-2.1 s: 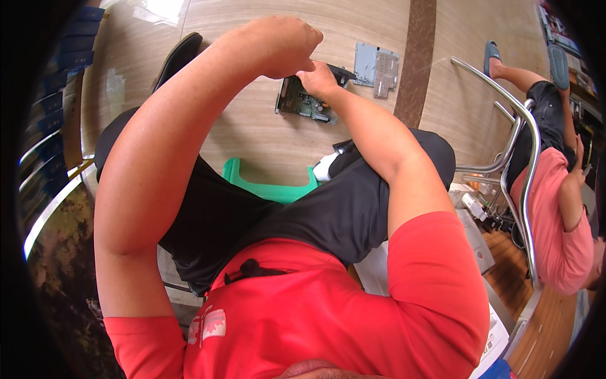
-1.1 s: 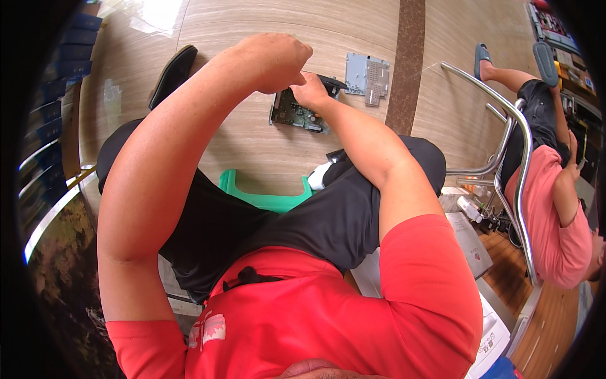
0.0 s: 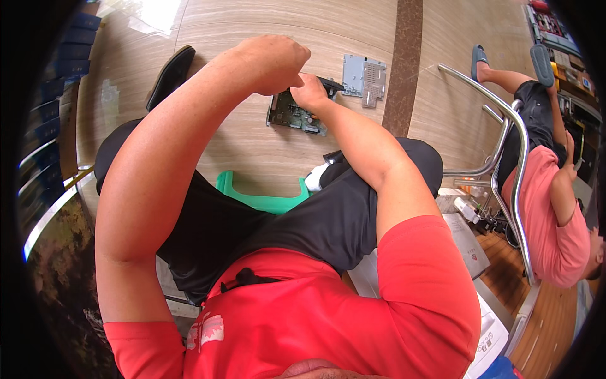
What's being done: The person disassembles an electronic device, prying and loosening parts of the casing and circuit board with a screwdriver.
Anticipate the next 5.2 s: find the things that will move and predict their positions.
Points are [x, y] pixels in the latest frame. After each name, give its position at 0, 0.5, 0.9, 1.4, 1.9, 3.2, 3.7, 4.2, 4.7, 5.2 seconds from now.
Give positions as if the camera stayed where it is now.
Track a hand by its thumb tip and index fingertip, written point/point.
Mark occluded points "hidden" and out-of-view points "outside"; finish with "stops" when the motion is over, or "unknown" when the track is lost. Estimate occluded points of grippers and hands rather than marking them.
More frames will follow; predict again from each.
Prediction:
green-handled screwdriver: hidden hidden [299, 78] [322, 69] [329, 67] [336, 60] [336, 62] [332, 60] [331, 58] [333, 52]
left hand: [293, 81]/[291, 60] [292, 81]/[290, 62] [283, 78]/[287, 55] [274, 68]/[288, 45] [267, 80]/[273, 65] [287, 67]/[286, 61] [286, 65]/[282, 63] [284, 61]/[282, 61] [281, 58]/[280, 58] [277, 55]/[271, 58]
right hand: [294, 83]/[293, 83] [295, 83]/[292, 82] [299, 80]/[299, 77] [338, 67]/[334, 63] [349, 66]/[343, 63] [354, 61]/[349, 55] [351, 61]/[347, 58] [350, 62]/[346, 56] [348, 61]/[343, 56] [351, 54]/[346, 51]

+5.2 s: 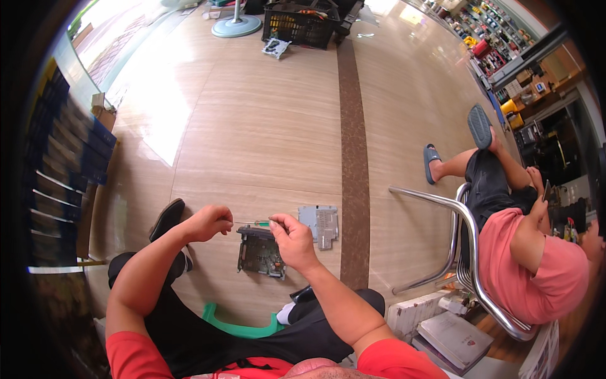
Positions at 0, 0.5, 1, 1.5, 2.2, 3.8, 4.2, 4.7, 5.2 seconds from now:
green-handled screwdriver: [260, 224] [259, 224] [257, 226] [257, 234] [262, 228] [258, 232] [261, 234] [261, 231] [308, 209]
left hand: [230, 225]/[227, 226] [228, 222]/[226, 222] [229, 227]/[225, 223] [227, 225]/[225, 223] [230, 229]/[229, 228] [250, 238]/[243, 231] [252, 241]/[245, 233] [245, 241]/[239, 231] [236, 255]/[233, 241]
right hand: [272, 224]/[271, 220] [271, 225]/[271, 220] [269, 225]/[269, 221] [265, 225]/[267, 224] [268, 213]/[266, 219] [249, 233]/[249, 232] [252, 237]/[250, 236] [253, 233]/[253, 231] [298, 212]/[300, 212]

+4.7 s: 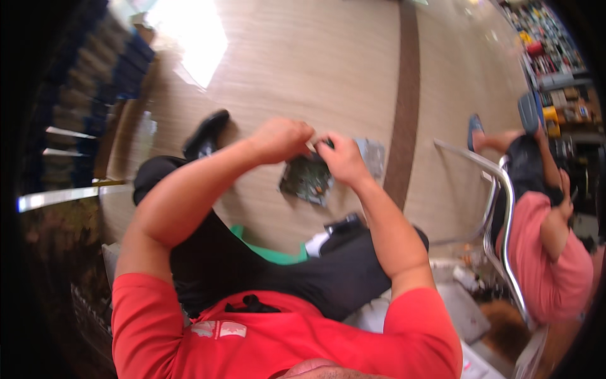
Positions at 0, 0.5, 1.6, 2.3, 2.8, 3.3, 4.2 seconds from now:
green-handled screwdriver: [327, 143] [366, 139] hidden hidden [318, 176] [295, 184] [290, 184]
left hand: [306, 152]/[301, 140] [290, 167]/[289, 152] [289, 175]/[284, 165] [295, 169]/[294, 156] stops
right hand: [319, 144]/[317, 143] [356, 139]/[357, 140] [361, 172]/[364, 172] [371, 143]/[370, 145] [309, 173]/[312, 172] [297, 186]/[293, 184] [291, 185]/[289, 182]

